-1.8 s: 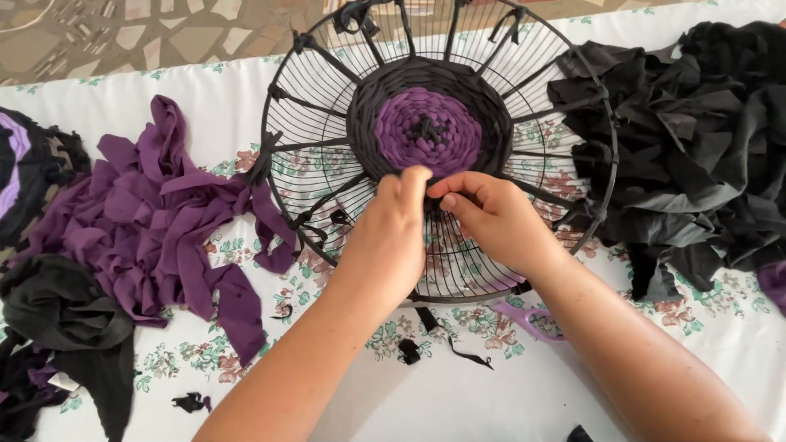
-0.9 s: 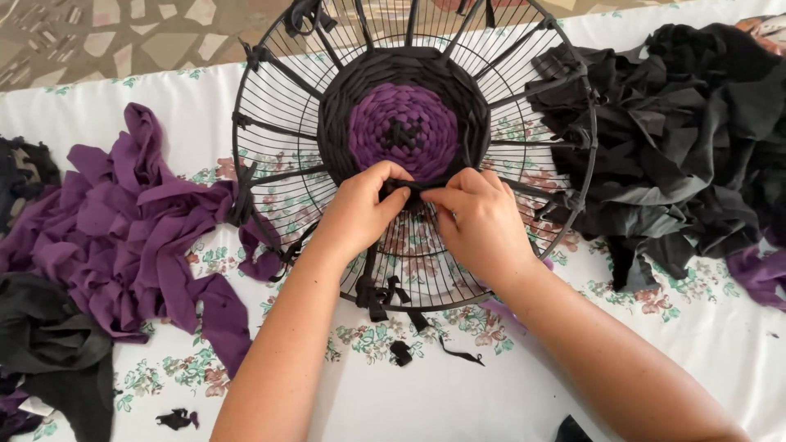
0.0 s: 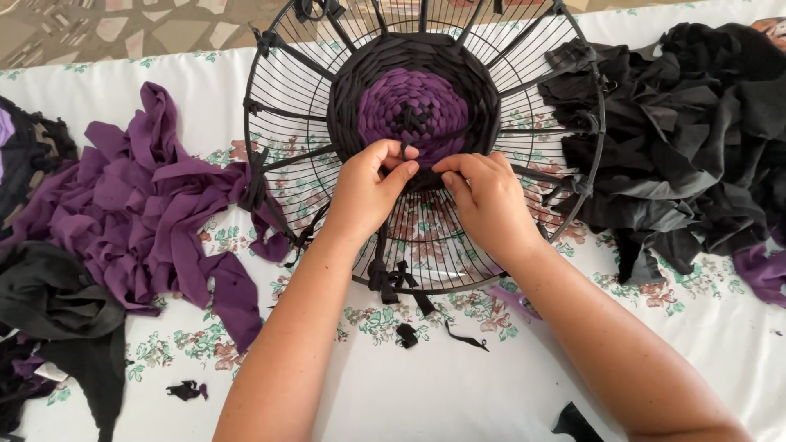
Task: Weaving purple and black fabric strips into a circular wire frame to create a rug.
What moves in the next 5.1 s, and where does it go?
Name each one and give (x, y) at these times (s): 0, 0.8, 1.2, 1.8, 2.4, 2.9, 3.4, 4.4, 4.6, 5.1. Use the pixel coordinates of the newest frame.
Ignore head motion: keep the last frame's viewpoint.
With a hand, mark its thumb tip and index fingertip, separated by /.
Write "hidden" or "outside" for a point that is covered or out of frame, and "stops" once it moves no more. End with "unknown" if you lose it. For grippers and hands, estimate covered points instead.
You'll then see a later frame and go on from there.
left hand: (415, 166)/(411, 160) (436, 178)/(428, 161) (425, 186)/(431, 176) (428, 180)/(423, 184) (414, 186)/(404, 208) (427, 212)/(426, 208) (426, 212)/(409, 218) (422, 196)/(424, 202) (423, 212)/(424, 200) (410, 190)/(408, 193)
right hand: (447, 177)/(442, 171) (452, 177)/(453, 163) (453, 179)/(445, 172) (441, 200)/(447, 186) (429, 229)/(444, 231) (446, 180)/(437, 174) (436, 212)/(426, 192) (431, 217)/(438, 196) (437, 220)/(442, 211) (532, 121)/(512, 140)

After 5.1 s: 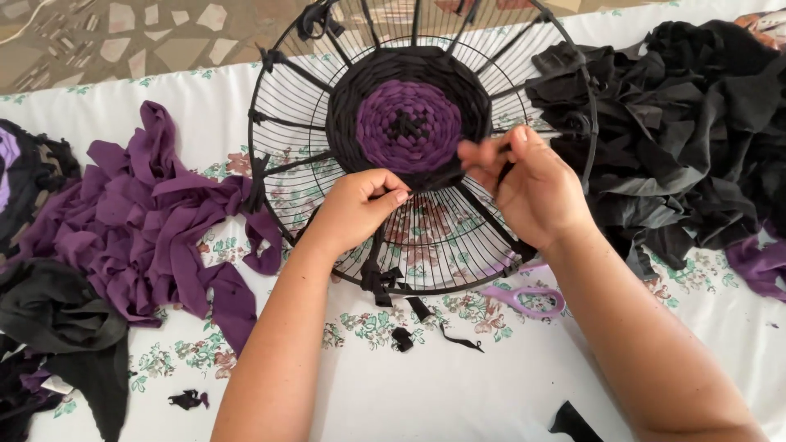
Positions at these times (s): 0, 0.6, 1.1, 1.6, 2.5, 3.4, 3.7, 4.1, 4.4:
left hand: (405, 196)/(403, 198) (429, 209)/(411, 207) (412, 201)/(396, 209) (411, 207)/(403, 214) (413, 203)/(408, 200) (423, 204)/(424, 205) (425, 206)/(424, 207) (427, 216)/(422, 216) (427, 219)/(416, 204)
right hand: (522, 124)/(502, 143) (446, 206)/(452, 196) (456, 194)/(468, 197) (454, 202)/(461, 200) (466, 208)/(458, 209) (454, 191)/(448, 153) (442, 208)/(434, 189) (439, 214)/(434, 202) (442, 218)/(440, 214)

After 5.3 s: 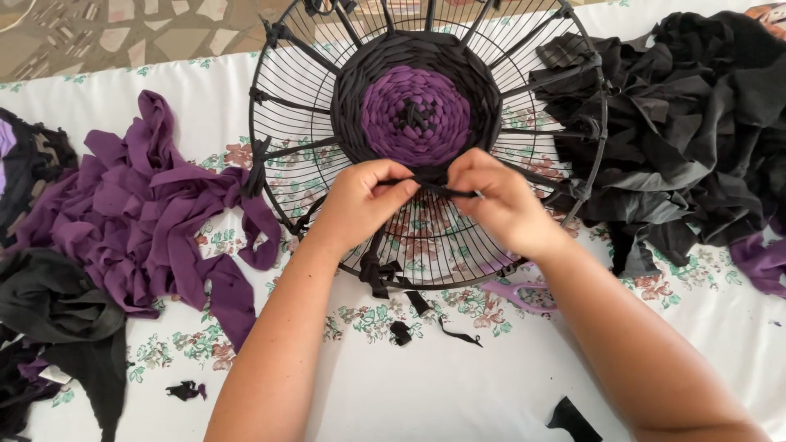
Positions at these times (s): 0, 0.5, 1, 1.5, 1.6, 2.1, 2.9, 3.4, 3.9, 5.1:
round wire frame with woven rug: (420, 115) (419, 120) (421, 117) (425, 115) (425, 112) (426, 118) (429, 117) (444, 133) (440, 128) (432, 129)
lilac-handled scissors: (507, 290) (507, 290) (507, 290) (507, 290) (507, 290) (507, 290) (507, 290) (507, 290) (507, 290) (494, 342)
thin black fabric strip: hidden hidden hidden hidden hidden (422, 196) (403, 204) (407, 215) hidden (352, 181)
left hand: (413, 188)/(414, 184) (387, 160)/(380, 172) (397, 165)/(373, 190) (426, 187)/(410, 172) (423, 196)/(418, 185) (427, 196)/(420, 195) (420, 206)/(415, 207) (430, 225)/(428, 222) (416, 200)/(411, 204) (369, 175)/(368, 181)
right hand: (462, 206)/(459, 204) (477, 186)/(475, 196) (444, 204)/(452, 205) (450, 205)/(452, 198) (450, 202)/(451, 195) (454, 204)/(469, 210) (463, 201)/(465, 200) (422, 262)/(427, 259) (429, 294)/(406, 277) (536, 384)/(540, 374)

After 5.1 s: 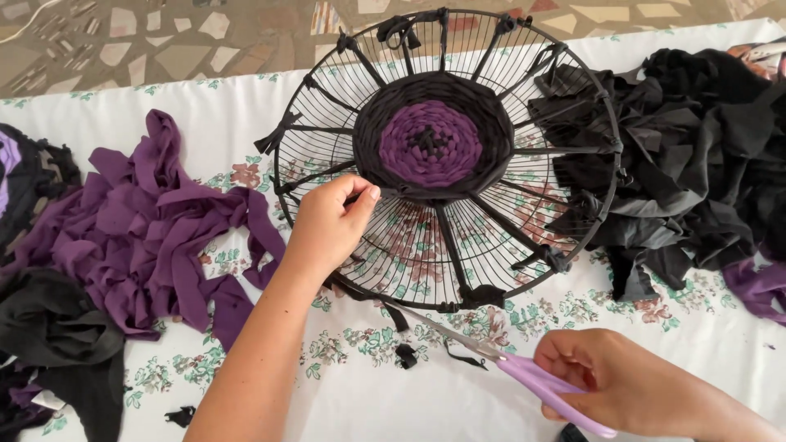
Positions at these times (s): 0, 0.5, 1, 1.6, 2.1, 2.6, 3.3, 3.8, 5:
round wire frame with woven rug: (438, 147) (441, 146) (442, 145) (453, 150) (451, 148) (449, 146) (449, 146) (450, 147) (448, 131)
lilac-handled scissors: (497, 356) (443, 274) (448, 258) (438, 261) (433, 267) (435, 288) (453, 327) stops
thin black fabric strip: (359, 196) (359, 192) (368, 196) (379, 217) (377, 218) (344, 201) (248, 233) stops
left hand: (376, 191)/(373, 197) (379, 192)/(374, 194) (388, 196)/(387, 186) (397, 221)/(397, 213) (391, 222)/(390, 215) (355, 203)/(360, 199) (460, 276)/(453, 277) (454, 292)/(443, 286) (454, 281)/(442, 286)
right hand: (541, 399)/(544, 389) (491, 294)/(443, 341) (498, 290)/(451, 317) (482, 293)/(441, 320) (480, 298)/(433, 322) (453, 338)/(433, 325) (503, 331)/(488, 314) (490, 289)/(471, 279) (475, 285)/(469, 276)

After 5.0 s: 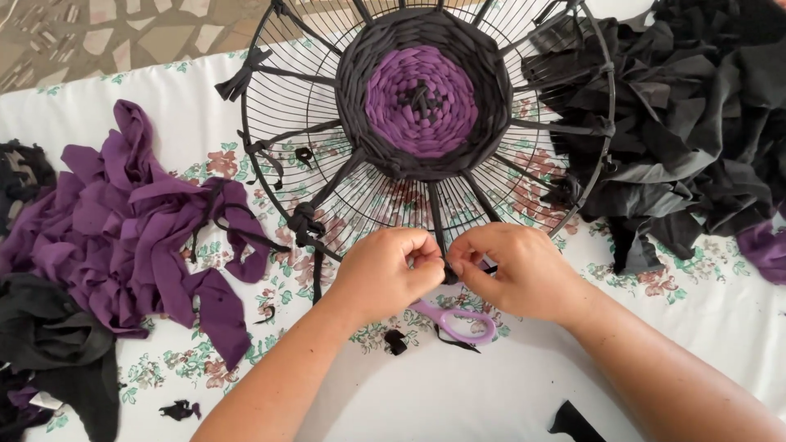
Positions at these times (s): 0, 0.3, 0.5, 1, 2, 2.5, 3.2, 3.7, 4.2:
lilac-handled scissors: (445, 316) (445, 316) (445, 316) (445, 316) (448, 305) (471, 292) (451, 277) (445, 287) (453, 275)
left hand: (440, 266)/(429, 271) (432, 228)/(435, 257) (423, 220)/(423, 206) (412, 245)/(417, 191) (348, 171)/(366, 157) (353, 172)/(348, 173) (391, 199)/(377, 201) (343, 173)/(342, 166) (359, 186)/(352, 183)
right hand: (463, 269)/(457, 259) (452, 266)/(453, 248) (496, 235)/(486, 254) (523, 182)/(505, 188) (486, 324)/(476, 299) (489, 344)/(489, 319) (480, 331)/(451, 315) (485, 333)/(448, 321) (493, 323)/(453, 313)

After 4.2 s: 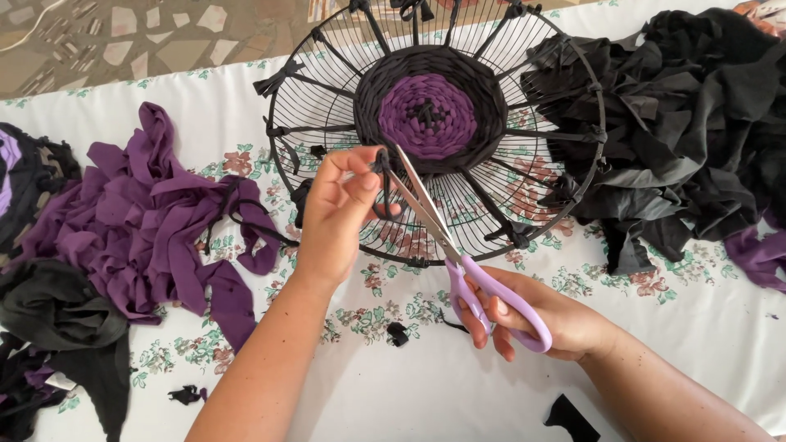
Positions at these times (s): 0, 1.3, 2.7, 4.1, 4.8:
round wire frame with woven rug: (434, 119) (434, 119) (434, 119) (416, 109) (411, 109)
lilac-handled scissors: (459, 259) (460, 266) (451, 300) stops
left hand: (373, 178)/(367, 176) (410, 213)/(408, 151) (389, 190)/(395, 172) (426, 198)/(429, 201) (416, 181)/(421, 198)
right hand: (495, 303)/(457, 301) (511, 311)/(458, 310) (483, 321)/(475, 277) (446, 184)/(442, 180) (455, 182)/(440, 179)

